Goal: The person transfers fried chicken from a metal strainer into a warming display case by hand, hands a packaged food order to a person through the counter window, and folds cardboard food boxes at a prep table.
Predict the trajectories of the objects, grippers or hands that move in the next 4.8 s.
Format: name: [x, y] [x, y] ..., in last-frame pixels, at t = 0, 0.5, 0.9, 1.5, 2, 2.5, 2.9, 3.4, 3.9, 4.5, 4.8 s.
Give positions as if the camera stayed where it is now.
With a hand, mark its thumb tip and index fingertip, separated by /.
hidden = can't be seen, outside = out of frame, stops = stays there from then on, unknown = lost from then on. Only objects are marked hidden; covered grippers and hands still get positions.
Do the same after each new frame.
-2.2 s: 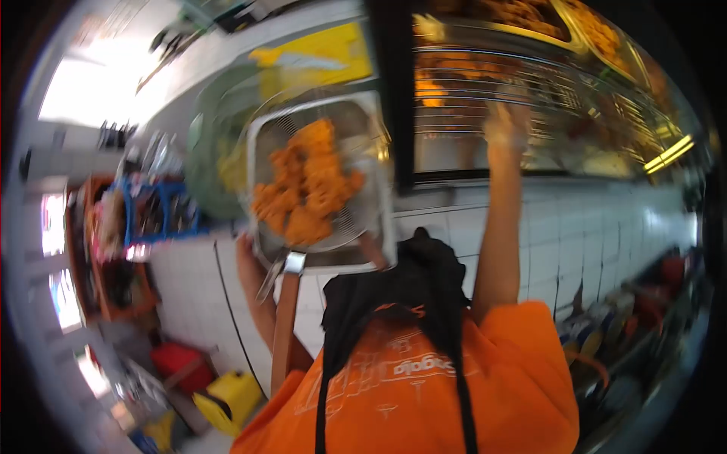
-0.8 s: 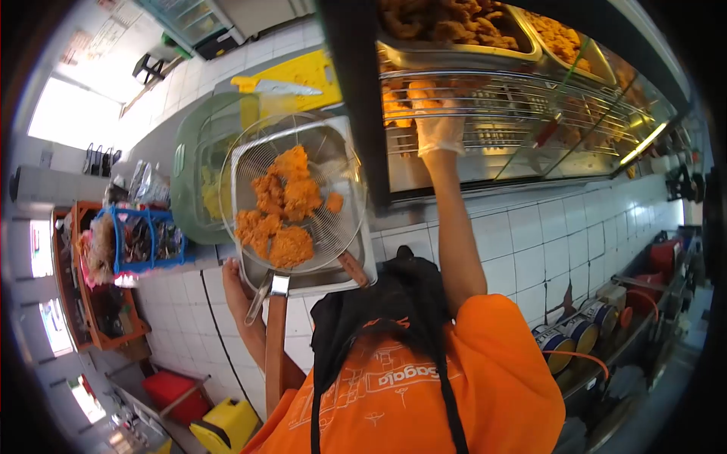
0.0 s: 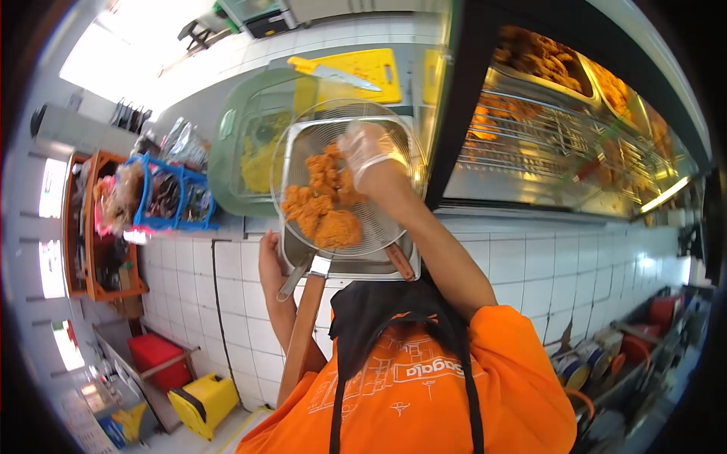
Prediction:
slotted spatula with wooden handle: [391, 250] [384, 247] [392, 249] [391, 246] [376, 229] [377, 227] [378, 226] [399, 262] [374, 228] [375, 227] [380, 231]
angular fried chicken piece: [354, 148] [502, 174] [509, 146] stops
round fried chicken piece: [351, 190] [351, 190] [351, 190] [348, 186] [504, 187] [541, 135] hidden hidden hidden hidden hidden
large fried chicken piece: [337, 229] [337, 229] [337, 229] [337, 229] [337, 229] [337, 229] [337, 229] [340, 225] [500, 195] [541, 133] [544, 129]
right hand: [348, 160]/[340, 141] [521, 193]/[534, 185] [496, 164]/[517, 152] [356, 198]/[348, 173] [505, 193]/[519, 184] [531, 137]/[552, 140] [392, 223]/[410, 165] [337, 236]/[350, 220] [517, 199]/[512, 182] [545, 145]/[540, 144] [513, 155]/[519, 144]

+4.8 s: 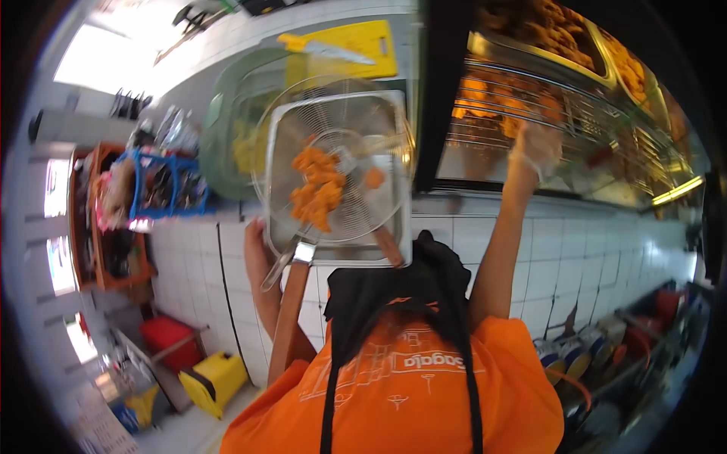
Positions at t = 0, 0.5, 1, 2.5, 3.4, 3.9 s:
slotted spatula with wooden handle: [369, 216] [394, 251] [390, 250] [370, 216] [366, 209] [369, 207]
long fried chicken piece: [315, 204] [315, 204] [355, 203] [543, 140] stops
knobbly fried chicken piece: [317, 166] [317, 166] [317, 166] [317, 166] [503, 165] [500, 117]
right hand: [516, 134]/[523, 123] [307, 203]/[293, 188] [368, 211]/[366, 179] [441, 173]/[478, 140] [520, 165]/[521, 150] [506, 108]/[513, 102]

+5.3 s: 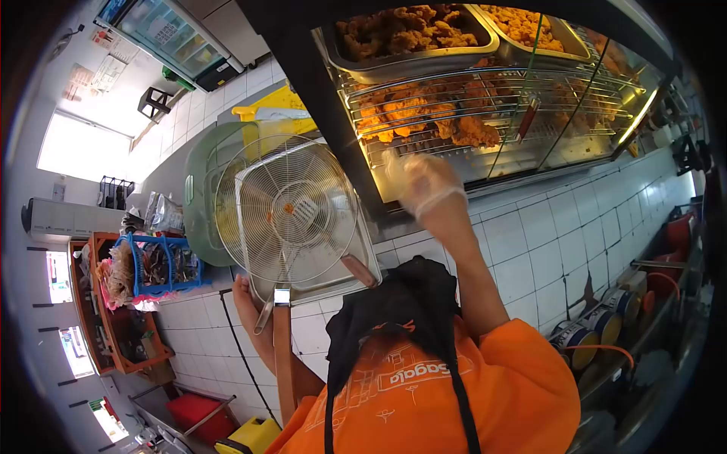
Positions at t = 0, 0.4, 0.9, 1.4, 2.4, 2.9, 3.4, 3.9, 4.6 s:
rectangular steel pan: [303, 224] [304, 222] [303, 224] [289, 239] [363, 358] [609, 345] [685, 288] [686, 310] [681, 336]
round wire strainer with wooden handle: [286, 210] [288, 208] [287, 213] [282, 218] [354, 333] [601, 320] [683, 287] hidden hidden
slotted spatula with wooden handle: [334, 246] [335, 244] [333, 245] [332, 246] [365, 341] [556, 330] [648, 285] [670, 319] [670, 343]
sliding glass display door: [542, 120] [542, 120] [543, 115] [450, 137] [473, 154] hidden hidden hidden hidden
left hand: [237, 277]/[252, 275] [235, 276]/[252, 276] [237, 277]/[256, 272] [243, 274]/[256, 268] [291, 363]/[280, 345] [489, 333]/[491, 322] [654, 230]/[644, 242] [688, 275]/[683, 288] [679, 305]/[674, 310]
right hand: [397, 173]/[401, 172] [468, 156]/[476, 148] [505, 127]/[511, 114] [374, 187]/[382, 151] [402, 359]/[407, 347] [575, 348]/[578, 340] [641, 313]/[643, 311] [658, 334]/[656, 336] [663, 355]/[660, 358]

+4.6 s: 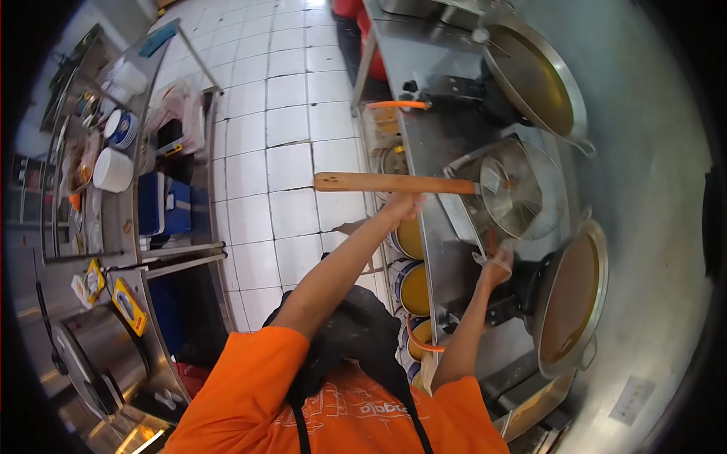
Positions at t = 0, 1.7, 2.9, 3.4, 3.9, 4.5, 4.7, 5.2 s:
rectangular steel pan: [498, 202] [452, 273] hidden hidden hidden hidden hidden hidden
round wire strainer with wooden handle: [513, 190] [497, 271] hidden hidden hidden hidden hidden hidden
left hand: [419, 187]/[424, 196] [208, 404]/[198, 403] unknown
right hand: [503, 248]/[506, 248] [293, 349]/[292, 345] unknown

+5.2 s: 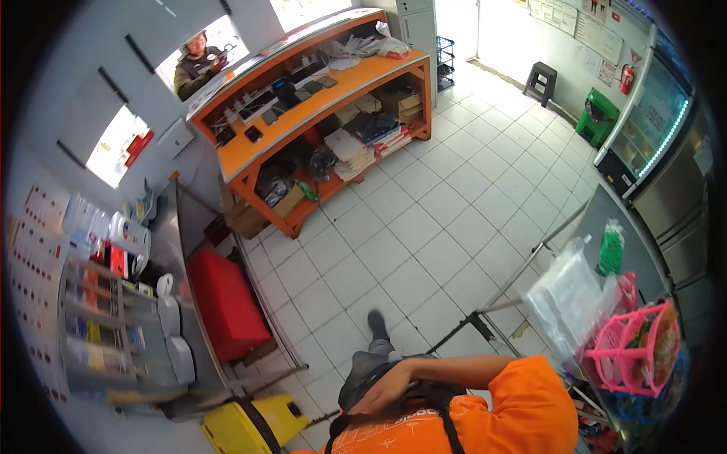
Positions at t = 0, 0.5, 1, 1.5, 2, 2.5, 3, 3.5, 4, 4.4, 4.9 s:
clear plastic bag with red food box: [392, 48] [392, 48] [392, 48] [386, 40] [356, 43] [343, 37] [309, 49] [237, 56] [231, 70] [211, 60] hidden
left hand: [354, 399]/[355, 403] [315, 209]/[316, 216] [322, 114]/[325, 120] [342, 66]/[347, 72] [339, 50]/[350, 49] [325, 42]/[337, 44] [304, 58]/[310, 59] [249, 99]/[252, 100] [273, 168]/[278, 168] [360, 187]/[365, 183] [394, 222]/[398, 217]
right hand: [369, 417]/[351, 425] [374, 124]/[374, 123] [386, 54]/[390, 54] [382, 37]/[383, 38] [358, 36]/[363, 36] [349, 37]/[352, 34] [316, 42]/[313, 38] [229, 42]/[235, 42] [219, 60]/[225, 58] [217, 60]/[217, 60] [316, 159]/[323, 165]

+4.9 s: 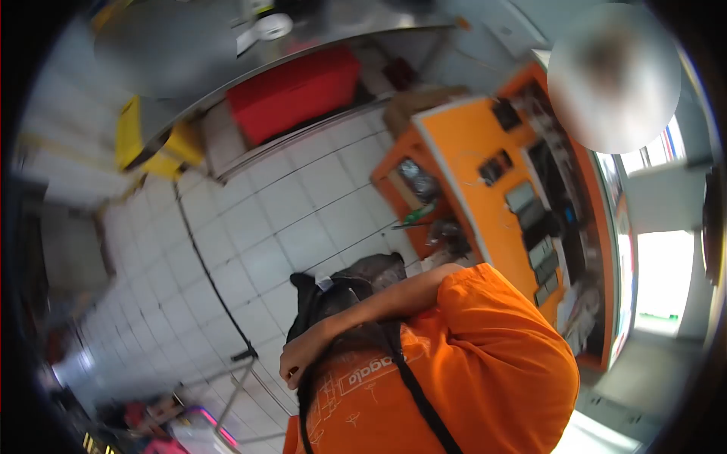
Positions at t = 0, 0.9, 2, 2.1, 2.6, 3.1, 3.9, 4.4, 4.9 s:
left hand: [305, 352]/[310, 356] [184, 375]/[189, 369] [99, 388]/[102, 388] [99, 390]/[101, 389] [84, 405]/[86, 406] [84, 403]/[85, 403] unknown
right hand: [293, 385]/[299, 376] [65, 389]/[75, 401] [68, 352]/[68, 348] [66, 372]/[67, 369] unknown

